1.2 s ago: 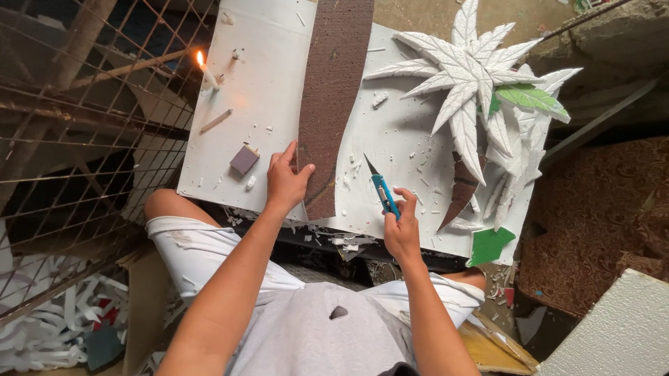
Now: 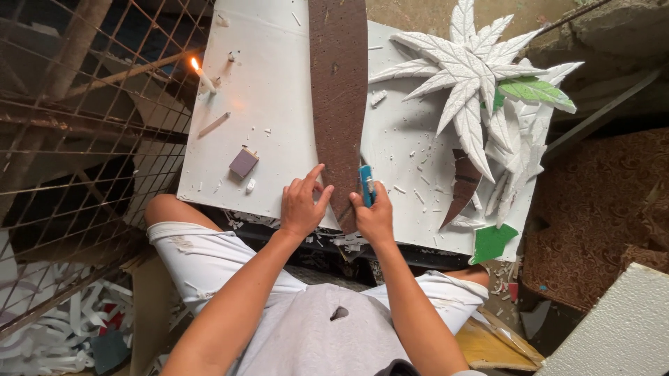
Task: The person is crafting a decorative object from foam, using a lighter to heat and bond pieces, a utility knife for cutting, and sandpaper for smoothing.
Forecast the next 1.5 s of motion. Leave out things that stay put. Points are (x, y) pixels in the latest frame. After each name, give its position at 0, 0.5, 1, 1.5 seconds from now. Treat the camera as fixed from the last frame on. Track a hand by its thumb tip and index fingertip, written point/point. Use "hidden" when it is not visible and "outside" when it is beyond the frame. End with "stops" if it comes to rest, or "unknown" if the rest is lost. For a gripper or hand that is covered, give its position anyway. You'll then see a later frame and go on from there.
long curved brown foam strip: (339, 84) (309, 112) (256, 259) (262, 205)
blue utility knife: (367, 184) (452, 236) (420, 217) (405, 160)
left hand: (331, 188)/(323, 166) (233, 188)/(221, 186) (324, 255)/(313, 224) (305, 174)/(287, 166)
right hand: (352, 195)/(361, 195) (420, 250)/(447, 250) (418, 241)/(425, 226) (382, 168)/(394, 163)

